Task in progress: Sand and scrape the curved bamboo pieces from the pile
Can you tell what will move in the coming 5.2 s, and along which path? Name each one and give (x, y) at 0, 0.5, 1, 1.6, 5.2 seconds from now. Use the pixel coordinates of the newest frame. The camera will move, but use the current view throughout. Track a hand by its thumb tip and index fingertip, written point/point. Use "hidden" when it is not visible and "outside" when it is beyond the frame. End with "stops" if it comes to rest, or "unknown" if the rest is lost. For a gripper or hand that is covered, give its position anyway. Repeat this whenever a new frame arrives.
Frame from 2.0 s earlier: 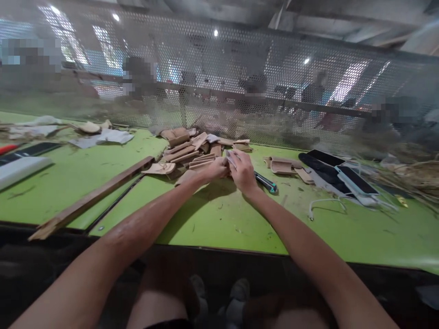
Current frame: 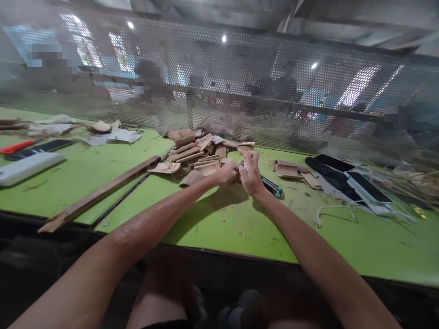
right hand: (241, 164)/(236, 148) (240, 162)/(235, 158) (239, 161)/(235, 160) (239, 161)/(237, 161) (242, 163)/(236, 168)

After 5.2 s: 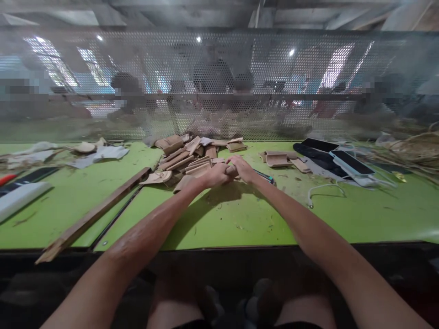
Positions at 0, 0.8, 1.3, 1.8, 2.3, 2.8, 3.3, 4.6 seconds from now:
right hand: (230, 160)/(226, 165) (226, 158)/(220, 163) (228, 159)/(221, 162) (237, 158)/(238, 153) (242, 161)/(236, 143) (239, 160)/(231, 151) (240, 159)/(236, 152) (232, 159)/(235, 159)

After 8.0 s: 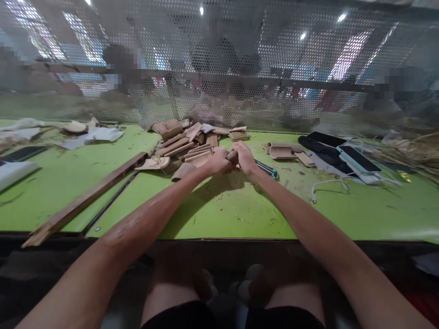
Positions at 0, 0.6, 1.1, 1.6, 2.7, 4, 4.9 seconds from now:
curved bamboo piece: (233, 156) (233, 158) (233, 160) (229, 159) (229, 158) (231, 160) (222, 148)
left hand: (233, 168)/(233, 166) (234, 168)/(233, 168) (232, 171)/(235, 169) (235, 172)/(236, 165) (236, 170)/(238, 159) (235, 169)/(233, 168) (236, 154)/(228, 147)
right hand: (235, 146)/(234, 150) (236, 142)/(236, 148) (237, 145)/(236, 151) (231, 148)/(224, 152) (231, 149)/(222, 153) (228, 150)/(218, 151) (237, 146)/(231, 150)

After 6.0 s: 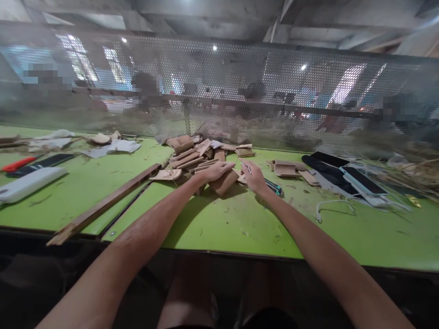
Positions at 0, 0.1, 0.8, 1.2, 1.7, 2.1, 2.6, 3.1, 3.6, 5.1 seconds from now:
curved bamboo piece: (224, 181) (222, 181) (229, 178) (232, 172) stops
small white sandpaper piece: (248, 168) (246, 169) (243, 172) (243, 174) (241, 167) (242, 169) (237, 174) (247, 169) (245, 169) (237, 171)
left hand: (237, 165)/(232, 173) (234, 164)/(228, 174) (241, 163)/(233, 170) (242, 176)/(244, 173) (240, 178)/(244, 174) (238, 178)/(242, 177) (239, 177)/(240, 174) (239, 176)/(241, 173) (241, 177)/(242, 172) (238, 173)/(236, 174)

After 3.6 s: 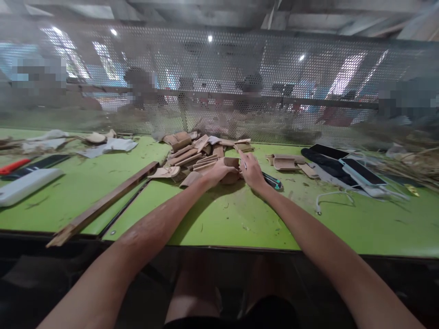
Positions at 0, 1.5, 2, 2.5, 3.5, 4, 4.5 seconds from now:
small white sandpaper piece: (244, 164) (236, 166) (241, 165) stops
right hand: (240, 161)/(235, 150) (235, 160)/(229, 157) (235, 160)/(230, 156) (236, 159)/(230, 156) (239, 155)/(233, 162) (235, 158)/(228, 156) (237, 160)/(232, 157)

